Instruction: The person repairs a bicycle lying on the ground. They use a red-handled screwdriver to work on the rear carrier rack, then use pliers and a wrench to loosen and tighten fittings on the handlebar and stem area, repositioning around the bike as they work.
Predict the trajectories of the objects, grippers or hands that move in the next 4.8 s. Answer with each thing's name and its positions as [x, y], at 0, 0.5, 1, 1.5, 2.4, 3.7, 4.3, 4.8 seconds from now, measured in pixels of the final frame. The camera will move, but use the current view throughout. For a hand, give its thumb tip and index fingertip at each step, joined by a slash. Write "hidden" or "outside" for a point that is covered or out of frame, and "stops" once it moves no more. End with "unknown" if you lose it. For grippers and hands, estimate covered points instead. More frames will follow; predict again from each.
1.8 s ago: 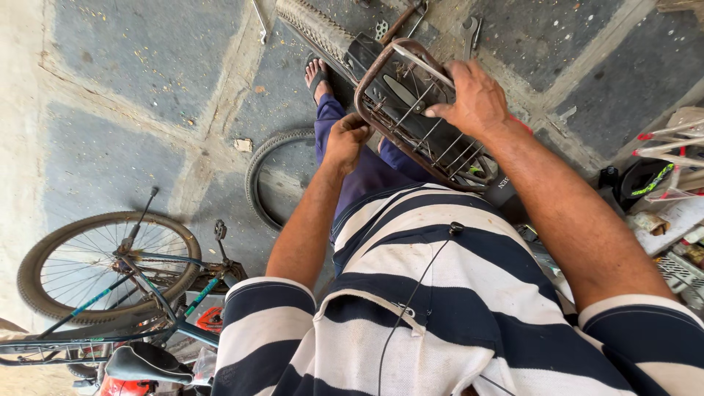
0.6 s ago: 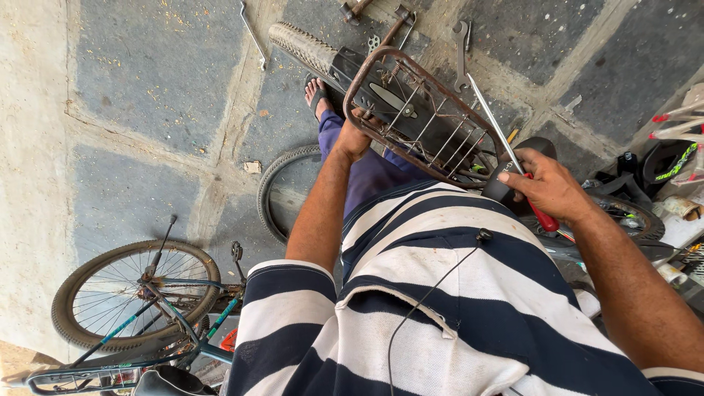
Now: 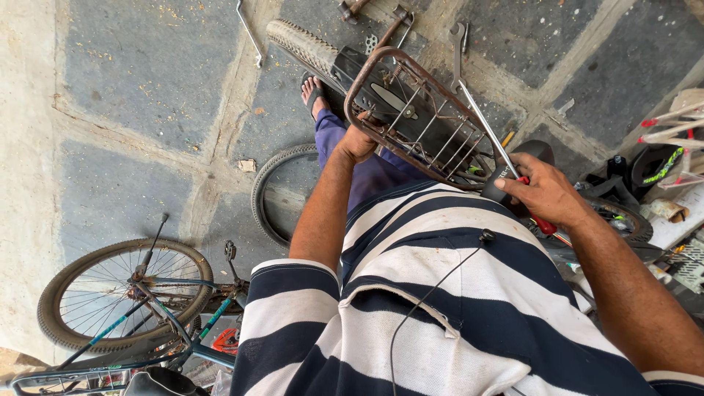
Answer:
red-handled screwdriver: [507, 161] [491, 153] [514, 151] [488, 139] [478, 131] [469, 127] [475, 127] [472, 116]
small mudguard screw: [409, 111] [409, 111] [409, 111] [409, 111] [418, 108] [421, 104] stops
left hand: [396, 131]/[399, 115] [403, 127]/[401, 116] [401, 123]/[401, 113] [402, 122]/[400, 113] [403, 121]/[403, 110] [406, 115]/[403, 106] [404, 112]/[406, 102] [405, 108]/[405, 107]
right hand: [496, 186]/[505, 164] [520, 200]/[514, 161] [557, 185]/[550, 158] [537, 169]/[525, 155] [534, 163]/[506, 146] [496, 156]/[514, 135] [504, 146]/[517, 131] [496, 138]/[519, 127]

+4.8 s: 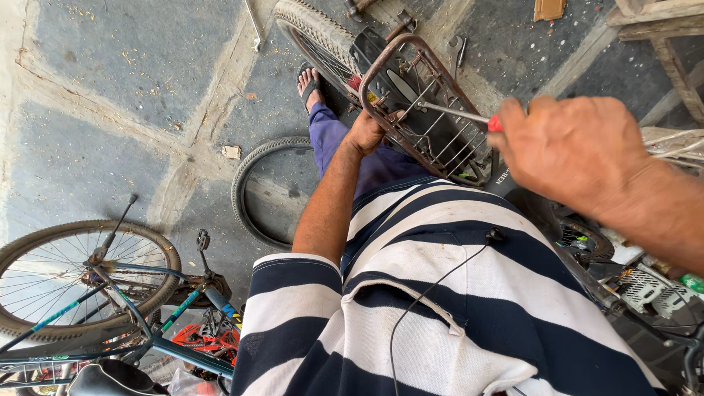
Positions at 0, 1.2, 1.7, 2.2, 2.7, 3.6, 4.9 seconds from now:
red-handled screwdriver: [482, 119] [497, 122] [494, 118] [493, 128] [492, 123] [493, 122] [504, 116]
right hand: [504, 143]/[526, 135] [532, 140]/[535, 116] [529, 140]/[525, 117] [530, 150]/[529, 121] [531, 147]/[530, 120] [543, 149]/[536, 120] [539, 135]/[529, 112]

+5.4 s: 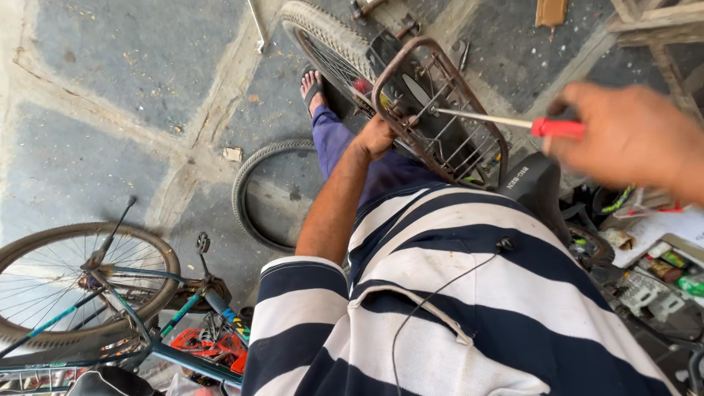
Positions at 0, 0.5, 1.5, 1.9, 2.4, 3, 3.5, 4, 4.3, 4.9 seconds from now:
red-handled screwdriver: [517, 123] [510, 132] [516, 133] [514, 137] [514, 135] [517, 128] [515, 126] [513, 126] [508, 136] [509, 141]
left hand: [416, 116]/[419, 107] [414, 128]/[420, 120] [425, 139]/[425, 118] [420, 141]/[423, 118] [421, 139]/[422, 117] [421, 141]/[424, 121] [418, 137]/[419, 110] [418, 141]/[421, 119] stops
right hand: [558, 139]/[565, 126] [553, 162]/[544, 127] [556, 151]/[545, 126] [554, 171]/[537, 143] [565, 164]/[553, 134] [554, 143]/[559, 121] [537, 145]/[535, 117] [572, 152]/[545, 125] [557, 164]/[532, 137] [553, 163]/[552, 140]

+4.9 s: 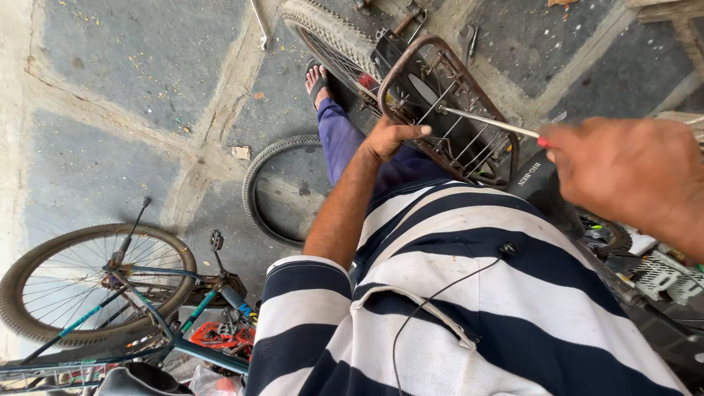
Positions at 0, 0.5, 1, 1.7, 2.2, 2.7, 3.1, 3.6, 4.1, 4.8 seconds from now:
red-handled screwdriver: [517, 130] [520, 128] [520, 130] [514, 123] [515, 125] [523, 121] [521, 121] [513, 118] [536, 147] [537, 168]
left hand: [425, 131]/[427, 107] [424, 130]/[425, 103] [422, 131]/[426, 108] [420, 122]/[422, 104] [420, 122]/[425, 98] [418, 125]/[421, 104] [418, 128]/[421, 108] [419, 123]/[420, 110] [392, 86]/[400, 53] outside
right hand: [563, 152]/[562, 127] [566, 154]/[564, 130] [565, 166]/[563, 132] [561, 150]/[547, 126] [566, 142]/[545, 124] [580, 149]/[553, 126] [576, 152]/[552, 127] [560, 139]/[549, 120] [560, 181]/[572, 164] [554, 203]/[560, 193]

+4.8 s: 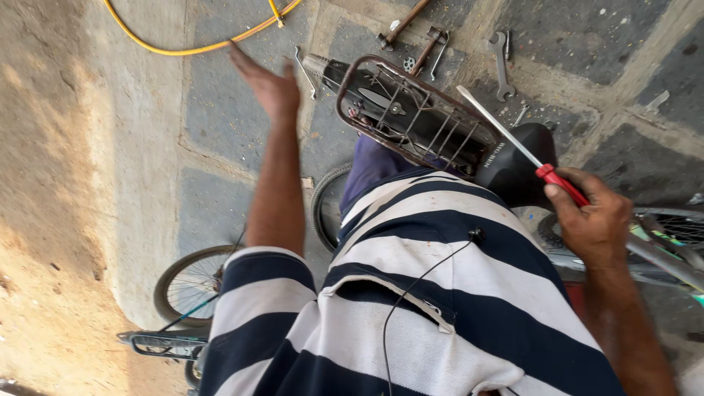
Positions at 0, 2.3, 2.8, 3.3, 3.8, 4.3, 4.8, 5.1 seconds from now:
red-handled screwdriver: [525, 151] outside outside outside outside [462, 316] [556, 373] outside
gray bicycle with rusty rear rack: [539, 198] [673, 259] [683, 268] [678, 257] [652, 245] [652, 271] [632, 241] [703, 290]
left hand: [288, 57]/[236, 44] outside outside outside outside outside outside outside
right hand: [549, 185]/[561, 174] outside outside outside outside [474, 331]/[464, 330] [563, 390]/[560, 383] outside

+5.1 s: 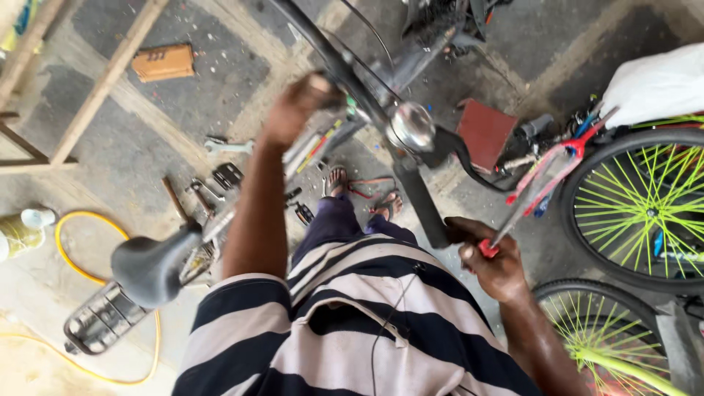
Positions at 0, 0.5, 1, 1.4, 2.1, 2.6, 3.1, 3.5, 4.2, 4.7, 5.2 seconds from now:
red-handled screwdriver: [523, 209] [427, 93] [269, 46] outside [419, 86] [397, 110] stops
gray bicycle with rusty rear rack: [303, 154] [245, 126] [214, 87] [223, 98] [238, 93] [239, 85] [241, 75] [242, 67] [234, 131] stops
red adjustable pliers: hidden hidden hidden outside outside outside outside hidden hidden [336, 187] [321, 215]
left hand: [323, 87]/[321, 74] [257, 30]/[260, 42] outside [173, 89]/[133, 82] [356, 100]/[329, 100] unknown
right hand: [459, 244]/[455, 220] [371, 175]/[385, 134] [293, 84]/[302, 72] [477, 21]/[483, 21] [440, 68]/[442, 58] outside [520, 7]/[527, 6] [482, 19]/[485, 10] [391, 93]/[373, 85] [380, 158]/[338, 157] [354, 174]/[336, 171]

